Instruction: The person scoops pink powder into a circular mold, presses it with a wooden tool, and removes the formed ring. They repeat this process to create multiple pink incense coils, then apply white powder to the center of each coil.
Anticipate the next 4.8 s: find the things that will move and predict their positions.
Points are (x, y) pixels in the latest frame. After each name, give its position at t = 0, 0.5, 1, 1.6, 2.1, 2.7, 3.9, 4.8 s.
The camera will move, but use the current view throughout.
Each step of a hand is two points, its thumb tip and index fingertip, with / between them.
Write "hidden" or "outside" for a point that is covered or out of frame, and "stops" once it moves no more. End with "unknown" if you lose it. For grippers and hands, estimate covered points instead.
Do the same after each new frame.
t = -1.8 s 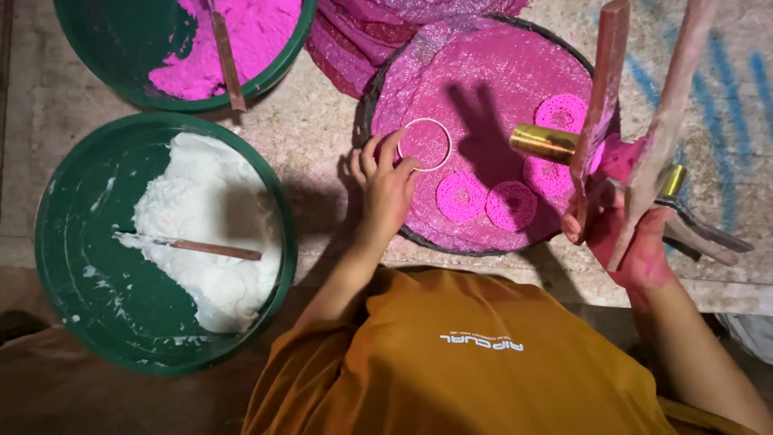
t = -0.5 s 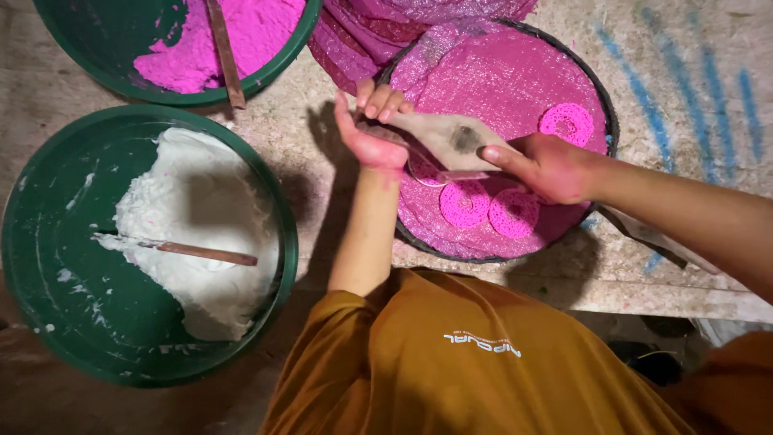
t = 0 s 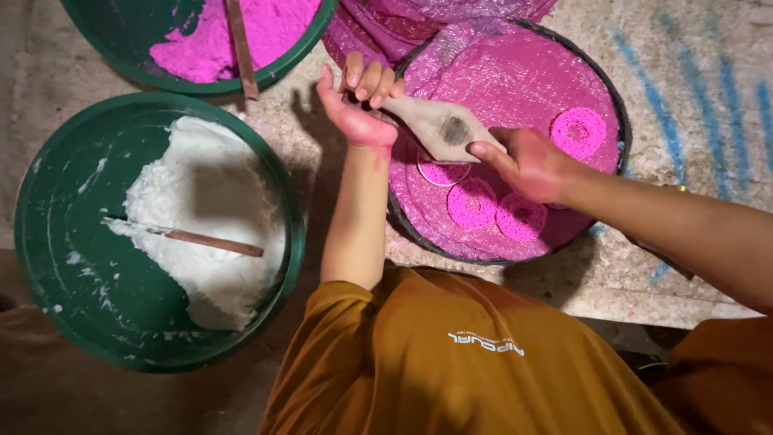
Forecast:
wooden dough press with brass nozzle: (447, 133) (540, 111) (654, 163) (511, 269) outside (12, 211) (12, 56) (177, 231)
white ring mold: (443, 164) (443, 164) (459, 158) (445, 125) stops
wooden spatula with pink dough: (240, 48) (240, 48) (240, 48) (240, 48) (240, 48) (240, 48) outside (337, 168)
left hand: (322, 67)/(351, 87) (427, 106)/(426, 72) (445, 186)/(453, 113) (484, 316)/(511, 225) outside/(319, 431) (39, 266)/(104, 236) (65, 67)/(72, 65) (207, 230)/(187, 182)
right hand: (473, 147)/(480, 144) (591, 133)/(591, 156) (715, 212)/(623, 209) (578, 333)/(598, 271) outside (22, 18)/outside (195, 26)/(202, 27) (189, 273)/(166, 257)

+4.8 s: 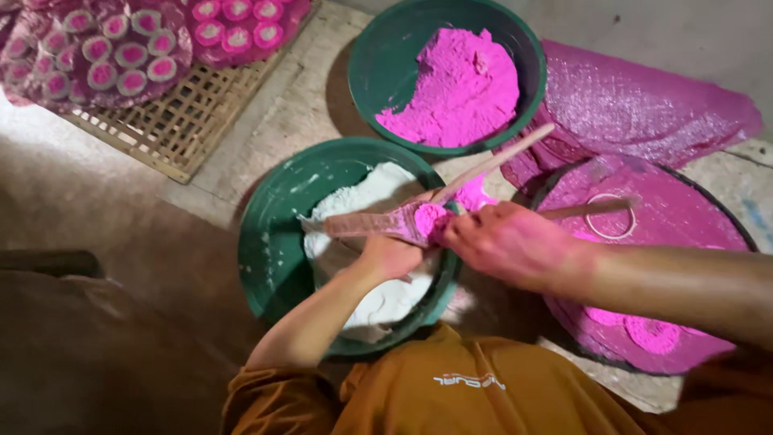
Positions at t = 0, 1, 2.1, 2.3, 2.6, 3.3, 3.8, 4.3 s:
wooden dough press with brass nozzle: (423, 217) (411, 171) (513, 184) (569, 245) (605, 347) outside outside outside
white ring mold: (610, 216) (610, 216) (610, 216) (610, 216) (610, 216) (610, 216) (610, 216) (612, 246)
round tray lined with pink plastic: (640, 263) (640, 263) (640, 263) (640, 263) (640, 263) (632, 260) (634, 255) (637, 235)
wooden spatula with pink dough: (543, 217) (457, 221) (434, 106) stops
left hand: (445, 224)/(445, 189) (423, 173)/(382, 127) (478, 237)/(495, 223) (519, 288)/(534, 262) (577, 359)/(597, 323) (590, 193)/(586, 171) (544, 266)/(528, 237) (593, 274)/(605, 214)
right hand: (473, 235)/(464, 220) (477, 244)/(461, 202) (566, 160)/(578, 70) (707, 212)/(736, 118) (673, 385)/(701, 385) (739, 416)/(708, 366) outside/(725, 332) outside/(748, 335)

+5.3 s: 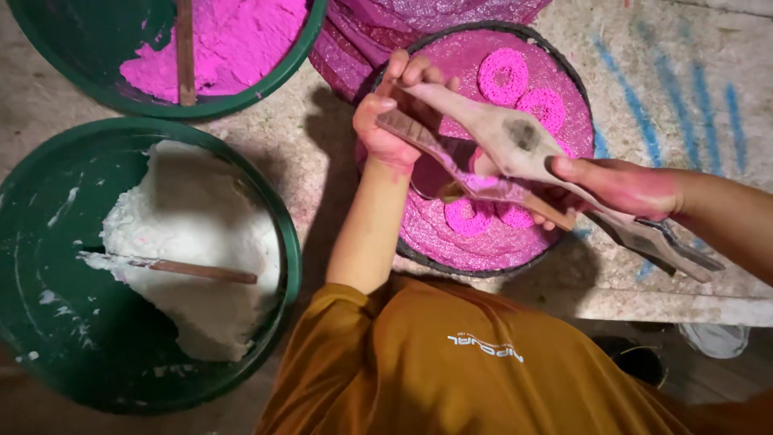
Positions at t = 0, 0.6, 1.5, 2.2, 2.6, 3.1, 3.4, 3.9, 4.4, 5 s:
wooden dough press with brass nozzle: (501, 157) (456, 146) (494, 154) (672, 218) (675, 225) (541, 165) (505, 151) (506, 132) (537, 146) (656, 186)
white ring mold: hidden (425, 172) (425, 172) (469, 170) (487, 167) (491, 173) (491, 173) (491, 173) (491, 173) (521, 199)
left hand: (384, 104)/(397, 75) (341, 95)/(359, 86) (395, 102)/(424, 78) (459, 199)/(473, 134) (484, 186)/(498, 123) (426, 73)/(466, 88) (400, 76)/(423, 94) (415, 52)/(430, 73) (449, 78)/(471, 87) (489, 211)/(498, 146)
right hand: (556, 165)/(529, 202) (495, 160)/(501, 202) (547, 176)/(535, 200) (740, 287)/(638, 243) (739, 296)/(641, 249) (579, 183)/(563, 226) (543, 170)/(542, 204) (538, 154)/(537, 152) (579, 165)/(585, 177) (698, 243)/(625, 225)

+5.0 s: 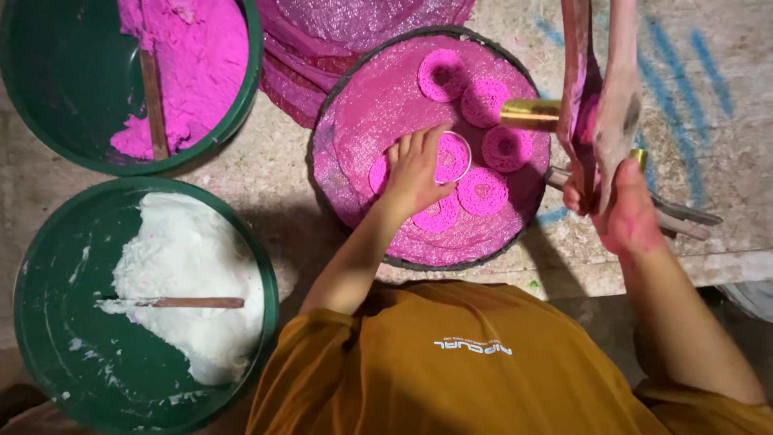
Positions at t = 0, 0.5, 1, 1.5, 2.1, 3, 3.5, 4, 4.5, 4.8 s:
wooden dough press with brass nozzle: (592, 118) (641, 139) (599, 142) (580, 136) (442, 122) (405, 103) (450, 95) (567, 103) (585, 125) (590, 127)
white ring mold: (446, 157) (408, 142) (408, 142) (409, 156) (410, 147) (410, 138) (410, 138) (415, 141) (411, 139) (397, 185)
round tray lined with pink plastic: (430, 149) (435, 152) (446, 147) (450, 141) stops
left hand: (455, 186)/(444, 121) (396, 132)/(361, 79) (347, 196)/(322, 172) (419, 177)/(376, 125) (342, 62)/(363, 70) (316, 62)/(329, 81) (362, 60)/(373, 64) (435, 165)/(393, 111) (430, 164)/(384, 115) (416, 207)/(374, 157)
right hand: (642, 161)/(579, 165) (690, 194)/(612, 182) (644, 185)/(574, 182) (624, 174)/(558, 177) (481, 117)/(488, 160) (438, 108)/(453, 108) (487, 95)/(499, 111) (611, 136)/(562, 161) (625, 159)/(575, 175) (629, 167)/(574, 173)

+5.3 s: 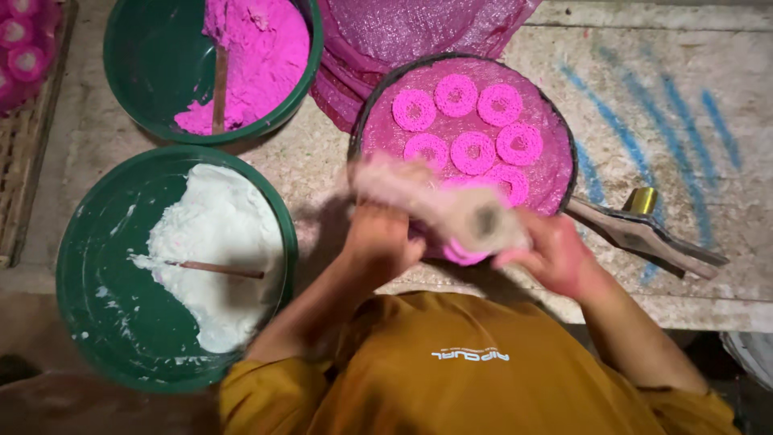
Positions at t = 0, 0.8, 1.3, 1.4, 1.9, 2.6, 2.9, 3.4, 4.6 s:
wooden dough press with brass nozzle: (465, 217) (247, 413) (104, 213) (94, 184) (79, 116) (92, 93) (51, 112) (144, 185) (134, 152)
wooden spatula with pink dough: (220, 87) (220, 87) (220, 87) (220, 87) (247, 57) (244, 124) (251, 115) (227, 170) (224, 188)
left hand: (431, 241)/(422, 178) (227, 396)/(251, 372) (130, 257)/(144, 243) (137, 211)/(144, 204) (111, 127)/(111, 122) (127, 108)/(130, 106) (88, 120)/(52, 106) (169, 191)/(157, 168) (166, 162)/(121, 122)
right hand: (499, 264)/(510, 235) (256, 428)/(268, 399) (102, 76)/(53, 45) (127, 66)/(111, 43) (246, 69)/(219, 64) (224, 146)/(202, 133) (243, 124)/(222, 116) (172, 191)/(146, 182) (218, 205)/(189, 178)

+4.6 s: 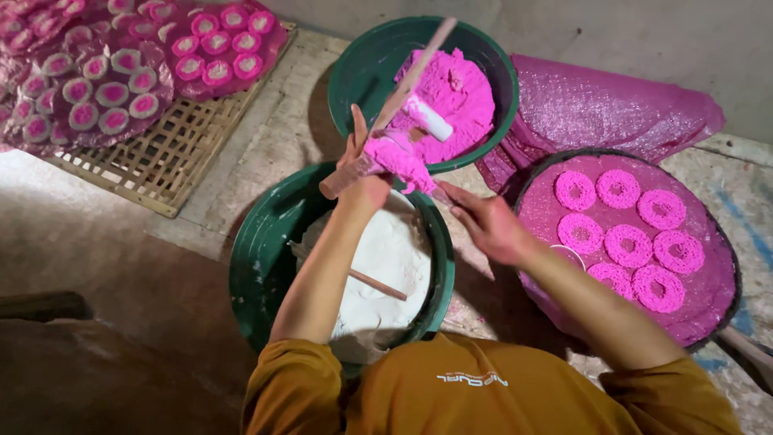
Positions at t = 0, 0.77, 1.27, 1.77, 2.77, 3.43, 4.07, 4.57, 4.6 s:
wooden dough press with brass nozzle: (386, 145) (375, 193) (388, 201) (370, 190) (384, 108) (378, 79) (333, 75) (531, 239) (539, 249)
wooden spatula with pink dough: (444, 197) (549, 196) (548, 207) (541, 206) (436, 158) (482, 49) (432, 124) (417, 135) (417, 135)
left hand: (402, 160)/(393, 120) (401, 212)/(399, 193) (407, 222)/(412, 198) (393, 199)/(395, 180) (392, 117)/(365, 81) (382, 107)/(385, 105) (350, 100)/(350, 98) (508, 270)/(501, 236) (517, 279)/(507, 245)
right hand: (453, 210)/(440, 180) (510, 224)/(493, 208) (483, 228)/(472, 218) (478, 220)/(466, 208) (436, 167)/(430, 144) (480, 46)/(471, 27) (426, 117)/(417, 104) (633, 204)/(699, 133) (642, 240)/(717, 192)

